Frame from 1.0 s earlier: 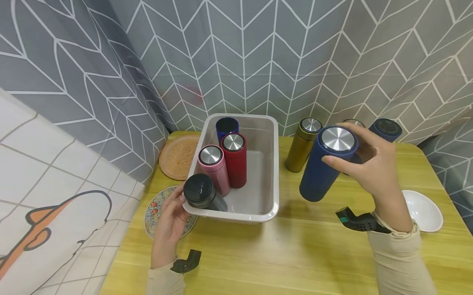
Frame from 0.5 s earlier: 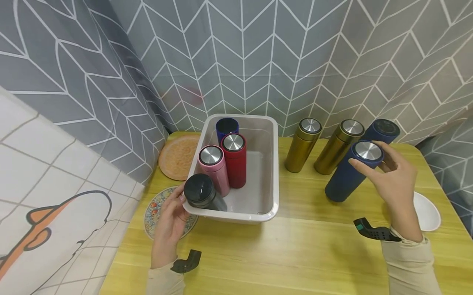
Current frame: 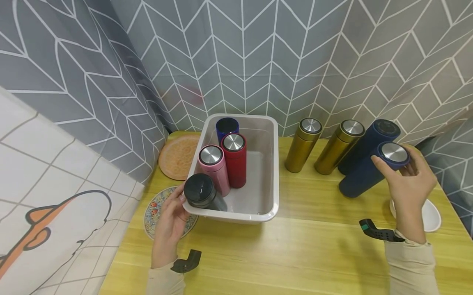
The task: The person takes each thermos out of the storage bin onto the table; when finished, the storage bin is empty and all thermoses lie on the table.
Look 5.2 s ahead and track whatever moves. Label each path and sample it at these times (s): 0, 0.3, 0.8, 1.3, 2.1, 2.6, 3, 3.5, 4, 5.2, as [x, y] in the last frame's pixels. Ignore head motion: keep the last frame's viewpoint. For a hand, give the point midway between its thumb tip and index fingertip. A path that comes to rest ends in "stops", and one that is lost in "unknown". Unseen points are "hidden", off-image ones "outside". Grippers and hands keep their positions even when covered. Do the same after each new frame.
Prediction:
right hand: [384, 153] [385, 154] [388, 153] [399, 154] [390, 140] [335, 135] [286, 138] [250, 141] [235, 142] [231, 148]

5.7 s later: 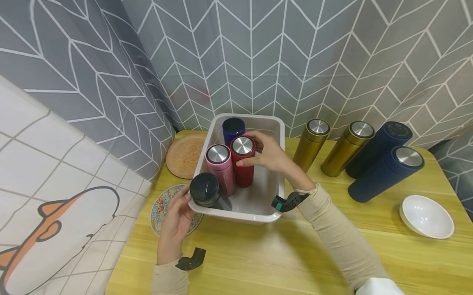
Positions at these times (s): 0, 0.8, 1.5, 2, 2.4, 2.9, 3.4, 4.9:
red thermos: [244, 163] [246, 162] [271, 149] [311, 150] [334, 161] [343, 176] [346, 176] [350, 172]
right hand: [238, 149] [241, 145] [271, 130] [318, 127] [342, 139] [352, 156] [357, 158] [363, 152]

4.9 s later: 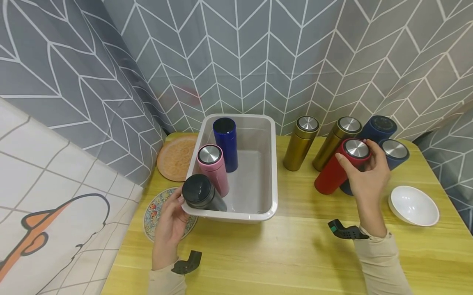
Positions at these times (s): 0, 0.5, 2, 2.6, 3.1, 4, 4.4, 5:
pink thermos: [214, 170] [214, 170] [214, 170] [214, 170] [216, 169] [218, 162] [230, 151] [270, 140]
right hand: [352, 147] [352, 135] [222, 149] [206, 159] [209, 158] [213, 149] [228, 136] [270, 117]

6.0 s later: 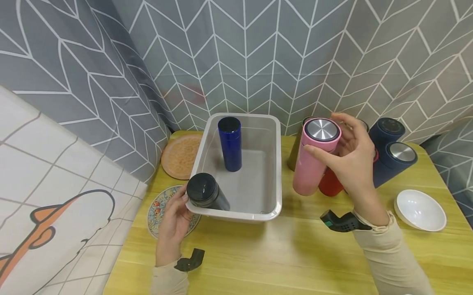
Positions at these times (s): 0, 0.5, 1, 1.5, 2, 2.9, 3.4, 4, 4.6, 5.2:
pink thermos: [314, 157] [305, 163] [304, 164] [306, 163] [306, 164] [312, 154] stops
right hand: [319, 133] [307, 145] [307, 148] [311, 148] [311, 148] [292, 135] [261, 130] [238, 126] [226, 130] [224, 130]

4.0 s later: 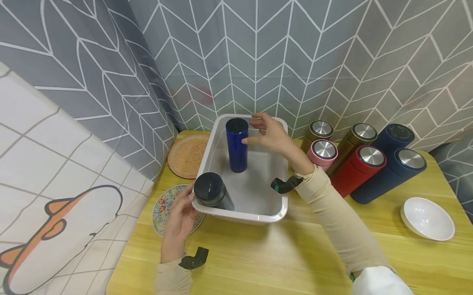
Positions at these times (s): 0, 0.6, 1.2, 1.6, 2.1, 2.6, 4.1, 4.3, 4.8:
glossy blue thermos with black top: [237, 145] [238, 145] [238, 145] [241, 146] [246, 138] [280, 142] [355, 193] [356, 197] [358, 200]
right hand: [246, 128] [234, 131] [232, 131] [233, 130] [242, 122] [281, 128] [362, 183] [363, 186] [366, 190]

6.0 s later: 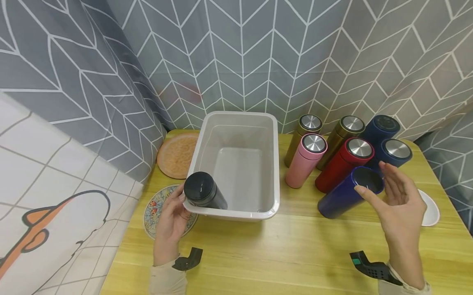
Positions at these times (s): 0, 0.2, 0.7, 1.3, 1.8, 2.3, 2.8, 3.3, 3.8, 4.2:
black thermos: [205, 192] [205, 192] [205, 192] [205, 192] [202, 190] [203, 189] [209, 187] [237, 172] [279, 166] [318, 166]
right hand: [373, 178] [380, 176] [311, 165] [217, 185] [192, 191] [191, 192] [199, 189] [228, 172] [277, 160] [321, 155]

